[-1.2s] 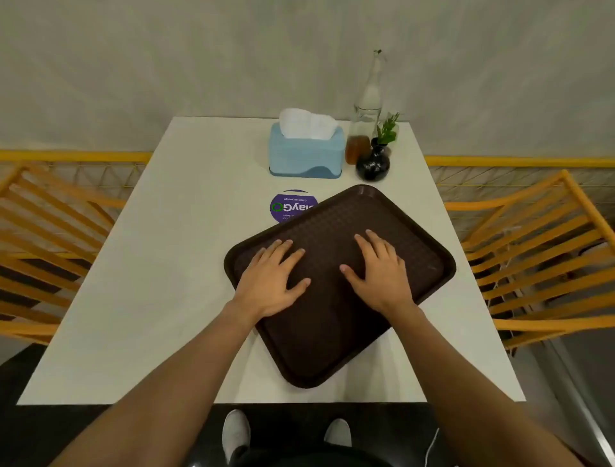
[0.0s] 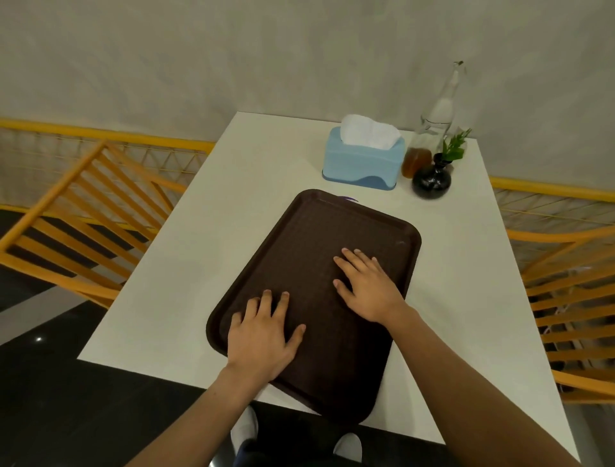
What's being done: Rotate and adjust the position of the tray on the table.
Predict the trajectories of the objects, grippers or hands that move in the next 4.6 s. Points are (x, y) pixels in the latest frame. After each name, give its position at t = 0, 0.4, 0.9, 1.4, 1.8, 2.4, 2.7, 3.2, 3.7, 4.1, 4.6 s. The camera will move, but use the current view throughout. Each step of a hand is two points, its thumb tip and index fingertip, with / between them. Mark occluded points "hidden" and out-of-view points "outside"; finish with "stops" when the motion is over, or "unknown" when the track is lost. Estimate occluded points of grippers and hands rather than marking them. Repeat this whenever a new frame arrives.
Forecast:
dark brown plastic tray: (319, 294) (321, 293) (311, 290) (274, 280) (253, 274) (232, 262) stops
left hand: (303, 323)/(285, 291) (253, 280)/(255, 263) (234, 279)/(235, 259) (193, 274)/(193, 255) (171, 274)/(171, 255) (151, 257)/(153, 237) (157, 252)/(160, 233) (158, 255)/(161, 235) (160, 255)/(161, 235) (159, 251)/(161, 232) (186, 224)/(191, 206)
right hand: (335, 278)/(337, 255) (376, 279)/(381, 264) (378, 306)/(392, 286) (333, 284)/(346, 265) (309, 271)/(323, 251) (284, 261)/(300, 244) (287, 258)/(304, 240) (288, 260)/(304, 242) (287, 259)/(304, 241) (287, 259)/(305, 240) (292, 260)/(307, 240)

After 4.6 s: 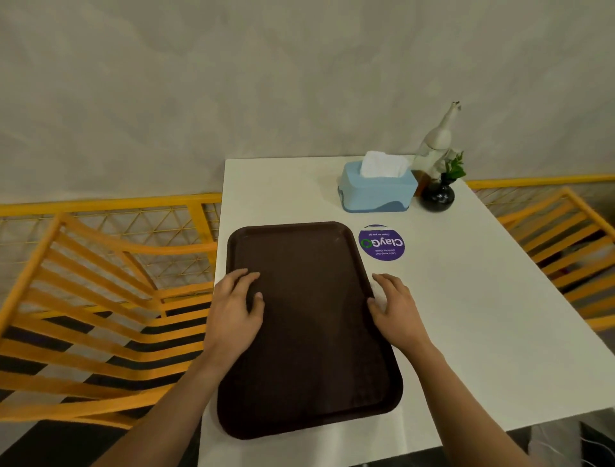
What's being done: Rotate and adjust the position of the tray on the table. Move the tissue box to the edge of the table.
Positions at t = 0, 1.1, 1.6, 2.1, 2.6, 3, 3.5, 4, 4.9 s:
dark brown plastic tray: (304, 317) (294, 277) stops
light blue tissue box: (378, 186) (380, 183) (377, 182) (328, 169) (272, 166) (255, 164) (257, 160) stops
left hand: (258, 293)/(254, 272) (376, 200)/(342, 177) (369, 195)/(354, 175) (317, 182)/(300, 160) (261, 180)/(244, 157) (243, 176)/(227, 156) (244, 178)/(227, 154) (241, 176)/(227, 158) (240, 179)/(225, 168)
right hand: (370, 299)/(374, 276) (392, 197)/(408, 172) (390, 197)/(407, 175) (342, 184)/(358, 162) (287, 179)/(306, 154) (267, 175)/(285, 153) (268, 167)/(284, 148) (273, 171)/(285, 154) (275, 175)/(281, 165)

